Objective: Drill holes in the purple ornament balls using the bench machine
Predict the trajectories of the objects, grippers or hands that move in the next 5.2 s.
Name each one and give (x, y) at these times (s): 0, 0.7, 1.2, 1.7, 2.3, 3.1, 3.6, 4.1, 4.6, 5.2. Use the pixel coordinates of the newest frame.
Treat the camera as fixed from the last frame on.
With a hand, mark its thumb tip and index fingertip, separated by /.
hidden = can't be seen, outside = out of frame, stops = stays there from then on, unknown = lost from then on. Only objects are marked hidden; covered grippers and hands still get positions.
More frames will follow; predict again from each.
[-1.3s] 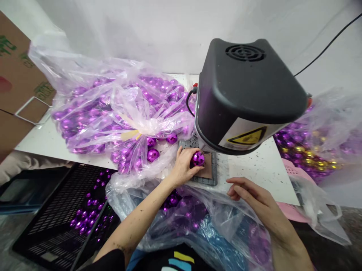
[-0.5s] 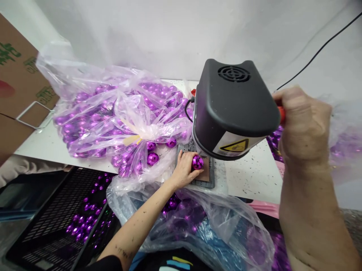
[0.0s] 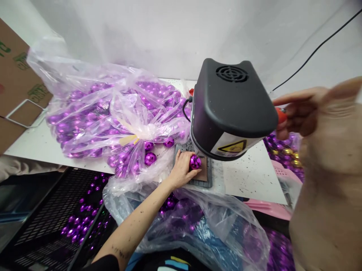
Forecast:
purple ornament ball: (150, 159) (150, 159) (150, 159) (150, 159) (150, 159) (150, 159) (150, 159) (150, 159) (152, 156) (176, 172)
drill press lever with red handle: (281, 117) (259, 183) (253, 185) (246, 186) hidden hidden hidden hidden hidden (280, 118)
left hand: (199, 168)/(197, 156) (200, 168)/(198, 156) (200, 168)/(198, 156) (199, 168)/(198, 156) (196, 176)/(194, 159) (196, 205)/(198, 204) (183, 225)/(187, 214) (183, 215)/(186, 207) (151, 161)/(154, 149) (174, 170)/(179, 164)
right hand: (345, 75)/(269, 104) (241, 172)/(236, 171) (236, 176)/(234, 170) (227, 173)/(226, 168) (268, 103)/(261, 118) (229, 192)/(234, 186) (221, 172)/(227, 177) (212, 211)/(208, 200) (220, 214)/(215, 202) (240, 183)/(233, 173)

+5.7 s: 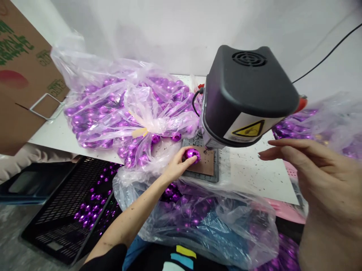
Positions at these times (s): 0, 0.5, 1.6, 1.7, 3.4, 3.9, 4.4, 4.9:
purple ornament ball: (192, 157) (196, 154) (202, 156) (202, 156) (203, 156) hidden hidden hidden
purple ornament ball: (176, 136) (176, 136) (176, 136) (176, 136) (176, 136) (176, 136) (176, 140) (198, 153)
drill press lever with red handle: (301, 104) (301, 104) (305, 99) (307, 117) (313, 129) (308, 116) (304, 103) (303, 102)
left hand: (196, 156)/(195, 149) (203, 158)/(199, 147) (208, 161)/(205, 149) (208, 161)/(205, 148) (209, 161)/(206, 149) (185, 184)/(191, 164) (183, 145)/(182, 136) (202, 156)/(200, 146)
right hand: (278, 147)/(270, 142) (275, 162)/(265, 157) (275, 94)/(270, 108) (278, 107)/(274, 117) (273, 127)/(270, 128) (278, 99)/(274, 103) (274, 93)/(270, 102) (283, 85)/(276, 103)

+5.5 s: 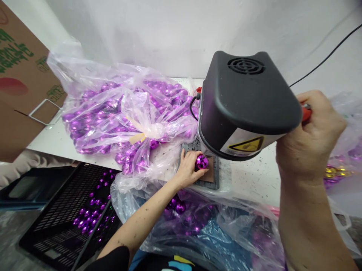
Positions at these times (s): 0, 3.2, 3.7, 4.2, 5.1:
tied pink plastic bag of purple balls: (127, 119) (137, 119) (139, 116) (131, 116) (131, 116)
left hand: (206, 168)/(204, 155) (90, 139)/(91, 136) (134, 140)/(133, 139) (183, 148)/(185, 140) (82, 177)/(71, 174)

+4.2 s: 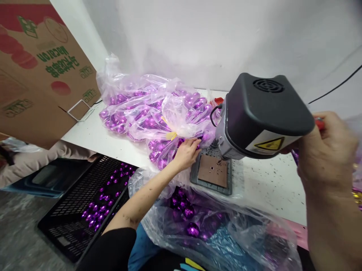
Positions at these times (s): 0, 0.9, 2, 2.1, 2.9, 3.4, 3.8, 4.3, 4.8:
purple ornament ball: hidden (181, 153) (181, 153) (181, 153) (181, 153) (183, 147) (202, 167) (209, 164) (216, 167)
left hand: (199, 151)/(201, 143) (109, 166)/(100, 163) (179, 142)/(184, 136) (181, 145)/(184, 135) (131, 163)/(127, 154) (184, 151)/(188, 144) (201, 163)/(203, 161) (213, 166)/(211, 158) (220, 170)/(217, 161)

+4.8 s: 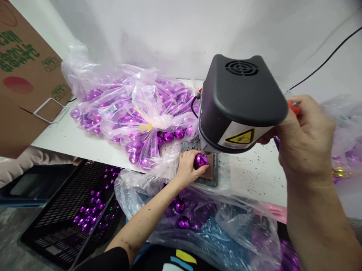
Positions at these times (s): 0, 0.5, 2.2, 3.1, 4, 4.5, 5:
purple ornament ball: (179, 133) (179, 133) (179, 133) (179, 133) (180, 135) (173, 147) (191, 160)
drill press lever with red handle: (294, 108) (294, 108) (260, 184) (301, 131) (292, 112) stops
left hand: (206, 164)/(202, 155) (206, 162)/(205, 153) (206, 166)/(204, 155) (204, 169)/(199, 156) (181, 139)/(181, 133) (172, 149)/(174, 138) (196, 164)/(193, 153)
right hand: (272, 105)/(268, 112) (263, 103)/(265, 109) (242, 172)/(239, 169) (273, 126)/(270, 124) (267, 100)/(266, 112) (266, 99)/(266, 111) (271, 96)/(270, 113)

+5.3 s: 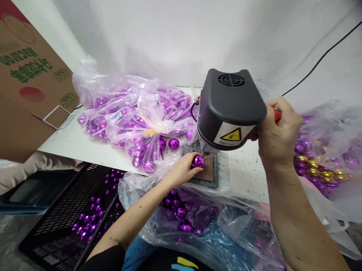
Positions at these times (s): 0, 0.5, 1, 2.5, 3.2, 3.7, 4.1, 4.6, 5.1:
purple ornament ball: (174, 144) (174, 144) (174, 144) (174, 144) (174, 144) (177, 153) (184, 173) (185, 164) (195, 160)
drill press lever with red handle: (276, 114) (278, 114) (260, 170) (267, 168) hidden hidden (277, 114) hidden hidden
left hand: (202, 168)/(201, 155) (206, 167)/(204, 156) (207, 167)/(204, 155) (207, 168)/(205, 155) (180, 155)/(180, 147) (174, 148)/(178, 141) (183, 169)/(187, 167) (187, 159)/(189, 160) (200, 163)/(197, 151)
right hand: (257, 101)/(257, 115) (258, 101)/(255, 114) (243, 165)/(242, 162) (251, 160)/(247, 152) (259, 102)/(258, 116) (261, 99)/(256, 116) (262, 99)/(257, 116) (263, 99)/(256, 114) (266, 100)/(256, 115)

